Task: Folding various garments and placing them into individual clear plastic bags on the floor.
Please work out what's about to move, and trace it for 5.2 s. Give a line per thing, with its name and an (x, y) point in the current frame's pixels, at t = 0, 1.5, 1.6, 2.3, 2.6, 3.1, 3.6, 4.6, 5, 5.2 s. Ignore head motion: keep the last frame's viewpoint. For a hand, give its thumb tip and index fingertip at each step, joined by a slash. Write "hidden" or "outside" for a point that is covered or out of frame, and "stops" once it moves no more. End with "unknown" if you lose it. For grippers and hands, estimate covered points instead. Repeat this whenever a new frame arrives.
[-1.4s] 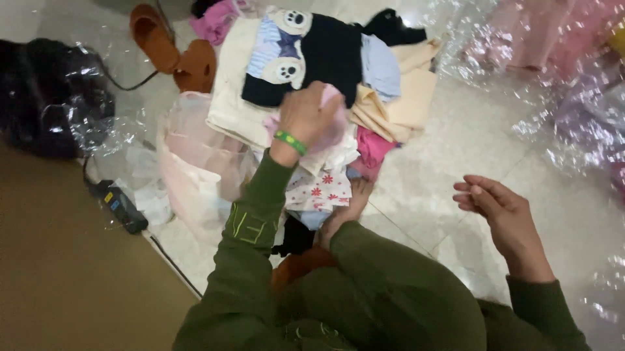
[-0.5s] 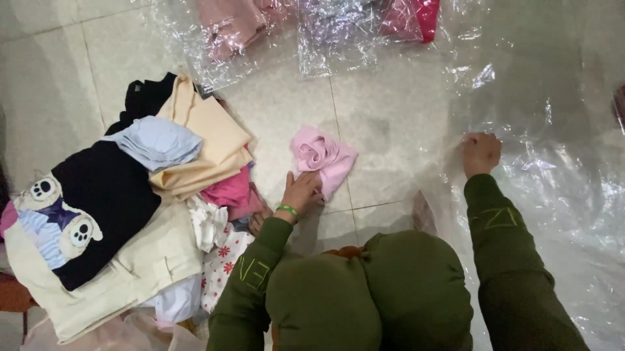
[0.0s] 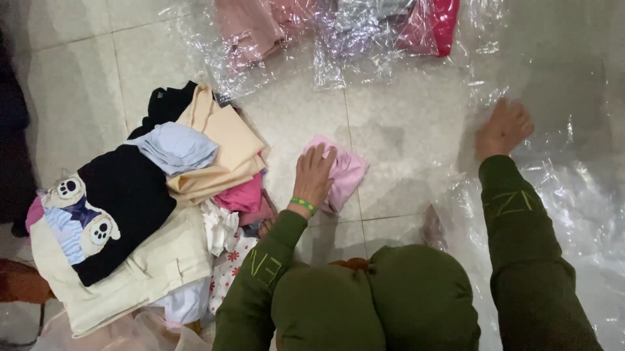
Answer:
light pink garment: (335, 172) (300, 174) (300, 174) (336, 156) (366, 145) (423, 133) (388, 148) (347, 149) (329, 105) (329, 105)
clear plastic bag: (527, 107) (416, 87) (395, 76) (297, 89) (230, 135) (326, 150) (332, 148) (333, 138) (343, 129) (353, 129)
left hand: (328, 180)/(333, 151) (295, 131)/(301, 126) (250, 85)/(247, 87) (231, 116)/(230, 120) (113, 102)/(108, 102) (361, 175)/(363, 159) (327, 177)/(322, 158) (377, 194)/(385, 184) (370, 195)/(368, 185) (319, 163)/(315, 157)
right hand: (493, 122)/(504, 100) outside unknown

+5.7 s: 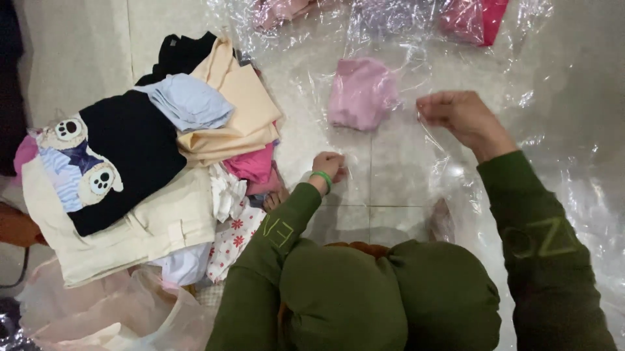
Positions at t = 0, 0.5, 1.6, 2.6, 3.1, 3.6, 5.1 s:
light pink garment: (362, 93) (364, 76) (358, 90) (350, 122) (360, 124) (356, 141) hidden
clear plastic bag: (376, 112) (389, 107) (392, 105) (379, 126) (377, 128) (351, 156) (610, 22)
left hand: (342, 156)/(342, 156) (372, 158)/(363, 130) (297, 125)/(306, 129) (353, 139)/(351, 113) (353, 142)/(338, 110) (350, 146)/(339, 122) (340, 188)/(336, 170)
right hand: (429, 107)/(423, 103) (430, 30)/(430, 7) (475, 118)/(468, 126) (367, 126)/(368, 101) (422, 121)/(443, 101) (418, 134)/(413, 120) (536, 102)/(539, 87)

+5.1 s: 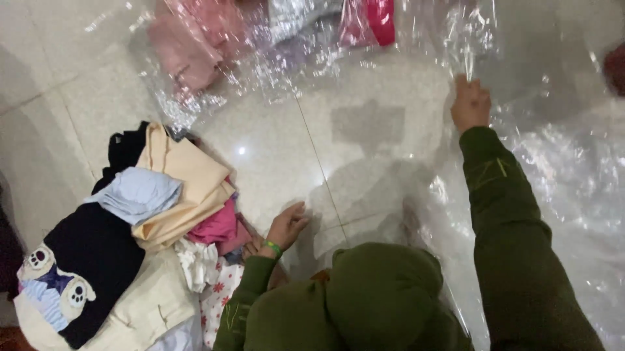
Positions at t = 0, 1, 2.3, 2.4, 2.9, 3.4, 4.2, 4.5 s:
clear plastic bag: (467, 34) (428, 48) stops
black garment with bear print: (78, 268) (78, 268) (37, 249) (6, 264) (300, 159) (290, 137) (411, 143) (415, 148)
clear plastic bag: hidden (404, 136) (352, 153) (352, 153) (352, 153) (352, 153) (364, 161) (369, 145)
left hand: (307, 218)/(302, 201) (304, 217)/(300, 199) (47, 254)/(16, 255) outside (227, 145)/(250, 133) (296, 178)/(257, 148) (295, 176)/(295, 177) (323, 165)/(315, 157)
right hand: (463, 95)/(461, 81) (451, 205)/(444, 202) (431, 162)/(427, 139) (415, 150)/(412, 129) (309, 140)/(306, 130) (273, 176)/(284, 150) (403, 154)/(404, 141) (404, 155)/(410, 147)

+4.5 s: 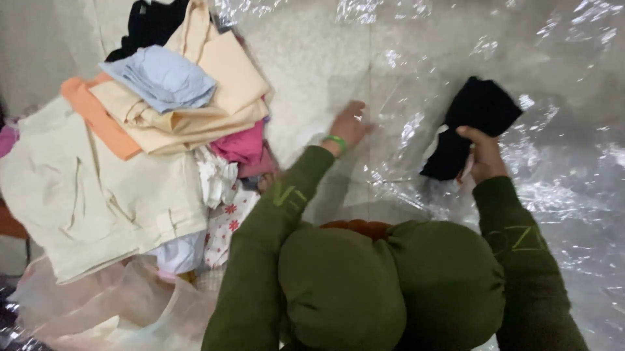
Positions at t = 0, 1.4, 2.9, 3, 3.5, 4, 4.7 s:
black garment with bear print: (471, 127) (384, 156) (479, 91) (477, 94) (490, 92) (497, 60) (444, 76)
clear plastic bag: (420, 112) (431, 136) (336, 74) (341, 58) (363, 83) (395, 113) (347, 106)
left hand: (366, 122)/(359, 111) (363, 132)/(357, 129) (236, 2)/outside (262, 11)/outside (268, 73)/(231, 69) (421, 91)/(423, 21) (317, 64)/(297, 55)
right hand: (462, 130)/(467, 124) (382, 175)/(379, 140) (493, 111)/(451, 66) (492, 106)/(444, 89) (511, 102)/(465, 71) (517, 73)/(523, 79) (458, 87)/(445, 59)

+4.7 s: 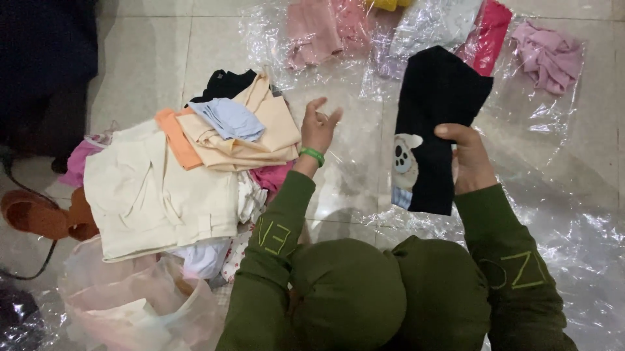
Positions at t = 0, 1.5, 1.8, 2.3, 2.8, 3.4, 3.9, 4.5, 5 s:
black garment with bear print: (435, 127) (420, 169) (452, 131) (439, 119) (471, 85) (470, 94) (480, 92) (461, 95) (480, 85)
clear plastic bag: (356, 146) (386, 156) (435, 106) (457, 107) (512, 53) outside (514, 61) (480, 86) (490, 89)
left hand: (340, 108)/(324, 102) (414, 114)/(421, 97) (443, 174)/(459, 164) (445, 178)/(472, 160) (458, 176)/(480, 169) (434, 143)/(385, 92) (440, 177)/(419, 163) (440, 192)/(430, 199) (459, 190)/(441, 188)
right hand: (445, 136)/(436, 118) (408, 184)/(417, 144) (447, 150)/(456, 129) (447, 138)/(445, 126) (454, 110)/(453, 87) (448, 117)/(471, 78) (498, 82)/(479, 73) (470, 80)/(466, 77) (469, 120)/(464, 111)

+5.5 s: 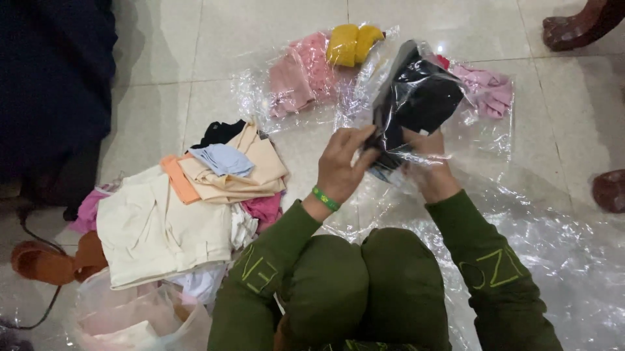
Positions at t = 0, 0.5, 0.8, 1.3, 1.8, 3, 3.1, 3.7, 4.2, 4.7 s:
black garment with bear print: (412, 107) (377, 115) (370, 157) (369, 175) (389, 117) (369, 178) (364, 183) (362, 185) (356, 179) (361, 181)
clear plastic bag: (415, 102) (384, 119) (377, 155) (388, 164) (389, 114) (369, 172) (366, 175) (367, 180) (369, 159) (365, 165)
left hand: (384, 152)/(371, 122) (400, 181)/(403, 166) (383, 141)/(376, 104) (394, 133)/(380, 98) (357, 165)/(347, 162) (347, 163)/(347, 158) (347, 173)/(345, 168) (343, 170)/(345, 161) (328, 166)/(324, 164) (331, 163)/(328, 159)
right hand: (395, 131)/(409, 122) (377, 151)/(384, 114) (379, 163)/(385, 150) (383, 170)/(388, 161) (393, 131)/(407, 129) (381, 167)/(373, 158) (368, 149)/(362, 152) (347, 144)/(355, 124) (464, 109)/(467, 94) (409, 146)/(411, 139)

